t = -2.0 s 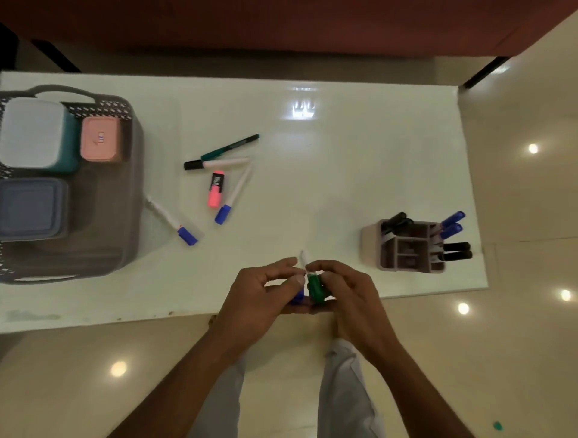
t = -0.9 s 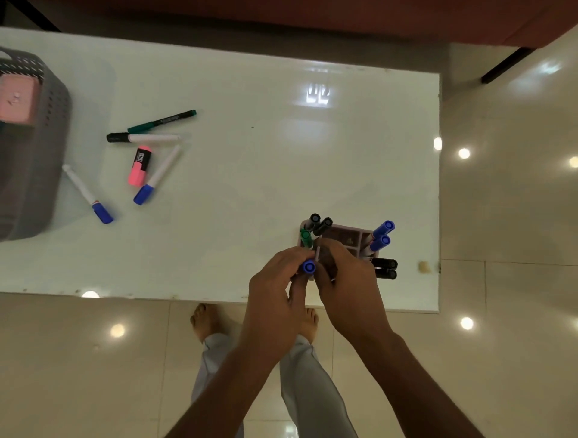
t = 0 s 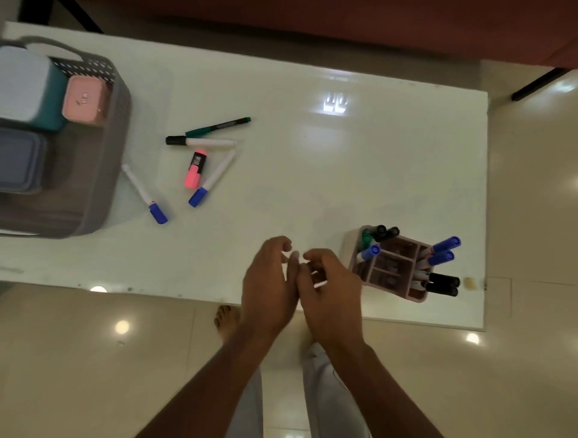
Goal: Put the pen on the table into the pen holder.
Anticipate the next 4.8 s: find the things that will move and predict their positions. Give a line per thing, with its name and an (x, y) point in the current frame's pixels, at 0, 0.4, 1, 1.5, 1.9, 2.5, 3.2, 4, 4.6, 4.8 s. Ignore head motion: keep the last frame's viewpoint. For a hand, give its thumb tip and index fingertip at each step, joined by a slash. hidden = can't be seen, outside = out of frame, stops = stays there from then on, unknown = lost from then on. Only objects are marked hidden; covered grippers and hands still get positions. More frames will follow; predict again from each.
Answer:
blue-capped white marker: (144, 194) (144, 194) (172, 213) (329, 264) (379, 254) (363, 269) hidden hidden (360, 273) (360, 273)
blue-capped white marker: (212, 179) (212, 179) (221, 208) (340, 255) (394, 251) (369, 257) stops
black-capped white marker: (201, 142) (201, 142) (201, 142) (201, 142) (201, 142) (201, 142) (201, 142) (195, 137) (257, 177) (341, 231)
thin green pen: (219, 126) (219, 126) (219, 126) (219, 126) (219, 126) (219, 126) (219, 126) (220, 133) (277, 157) (364, 205)
left hand: (298, 252)/(293, 244) (156, 200)/(165, 180) (159, 214)/(170, 208) (331, 274)/(338, 259) (378, 267)/(390, 248) (377, 276)/(371, 252) (278, 192)/(283, 191) (191, 124)/(183, 139) (261, 156)/(260, 143) (345, 224)/(353, 204)
right hand: (301, 261)/(300, 258) (222, 186)/(205, 168) (233, 210)/(226, 202) (334, 275)/(331, 255) (391, 271)/(386, 258) (372, 277)/(375, 259) (293, 193)/(294, 187) (236, 133)/(224, 124) (272, 170)/(274, 165) (352, 224)/(360, 208)

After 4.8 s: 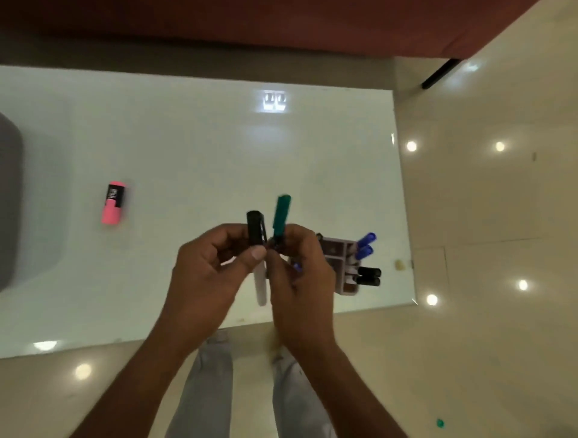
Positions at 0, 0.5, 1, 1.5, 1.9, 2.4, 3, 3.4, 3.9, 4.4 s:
black-capped white marker: (258, 257) (337, 267) (340, 267) (356, 233) (328, 243) (332, 248) stops
thin green pen: (280, 226) (377, 300) (361, 293) (361, 293) (361, 293) (361, 293) (361, 293) (361, 293) hidden hidden
pink highlighter: (113, 203) (113, 203) (113, 203) (113, 203) (113, 203) (113, 203) (113, 204) (150, 235) (345, 285) (328, 264)
left hand: (261, 251)/(264, 231) (346, 273)/(342, 258) (350, 274)/(347, 257) (328, 232)/(336, 217) (237, 253)/(245, 243) (165, 241)/(171, 233) (110, 216)/(104, 218) (150, 237)/(146, 229) (269, 270)/(277, 274) (275, 265)/(282, 267)
right hand: (268, 249)/(272, 233) (369, 303)/(378, 292) (383, 300)/(394, 290) (360, 233)/(362, 221) (339, 245)/(339, 225) (339, 212)/(339, 192) (113, 216)/(100, 202) (157, 245)/(147, 231) (337, 290)/(342, 281) (336, 266)/(326, 256)

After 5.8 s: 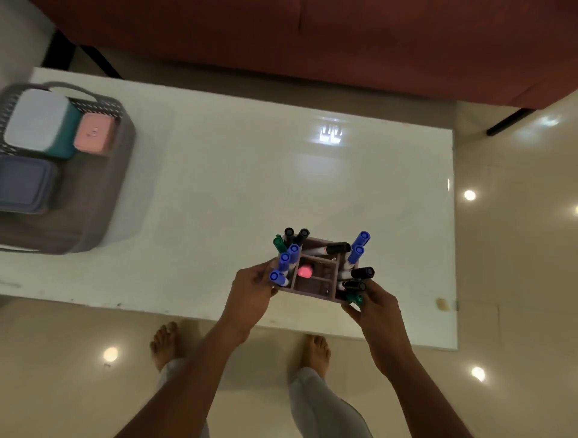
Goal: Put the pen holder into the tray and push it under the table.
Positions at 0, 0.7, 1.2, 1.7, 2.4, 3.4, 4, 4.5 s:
green-capped white marker: (281, 246) outside outside (30, 216) (37, 209) (57, 209) outside outside
blue-capped white marker: (293, 254) outside outside (32, 201) (40, 194) (57, 194) outside outside
blue-capped white marker: (280, 279) outside (12, 219) (48, 215) (53, 210) (75, 212) (11, 399) outside
blue-capped white marker: (284, 264) outside (12, 210) (43, 206) (50, 201) (69, 201) (5, 379) outside
black-capped white marker: (327, 249) outside (5, 168) (28, 171) (39, 165) (50, 166) outside outside
thin green pen: (352, 298) outside (18, 148) (38, 152) (45, 149) (58, 152) outside outside
pink highlighter: (305, 271) outside (33, 195) (56, 190) (64, 186) (78, 187) (19, 336) outside
pink compartment pen holder: (314, 270) outside (39, 190) (61, 186) (68, 182) (82, 183) (29, 337) outside
gray perforated basket tray: (54, 169) (54, 169) (54, 169) (54, 169) (54, 169) (77, 170) (29, 308) outside
left hand: (277, 266)/(289, 262) outside (9, 222)/(4, 212) (43, 214)/(27, 210) (42, 208)/(35, 200) outside outside outside
right hand: (359, 289)/(342, 276) (20, 192)/outside (59, 147)/(57, 151) (77, 147)/(75, 154) (87, 140)/(87, 142) (96, 191)/(93, 206) (45, 362)/(36, 381) outside

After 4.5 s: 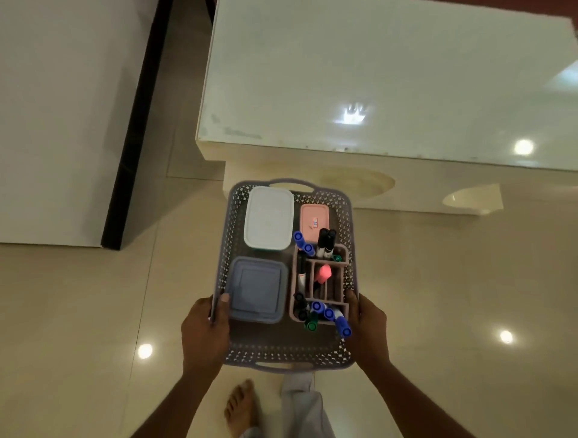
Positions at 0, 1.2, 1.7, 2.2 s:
green-capped white marker: (312, 322) hidden (313, 209) (311, 200)
blue-capped white marker: (318, 308) hidden (315, 203) (314, 193)
blue-capped white marker: (341, 324) hidden (328, 211) (327, 203)
blue-capped white marker: (330, 314) hidden (321, 206) (320, 197)
black-capped white marker: (302, 273) hidden (307, 187) (307, 179)
thin green pen: (338, 257) hidden (326, 179) hidden
pink highlighter: (323, 275) hidden (319, 189) (318, 182)
pink compartment pen holder: (320, 284) hidden (317, 191) (316, 186)
gray perforated basket tray: (286, 275) hidden (299, 193) (298, 189)

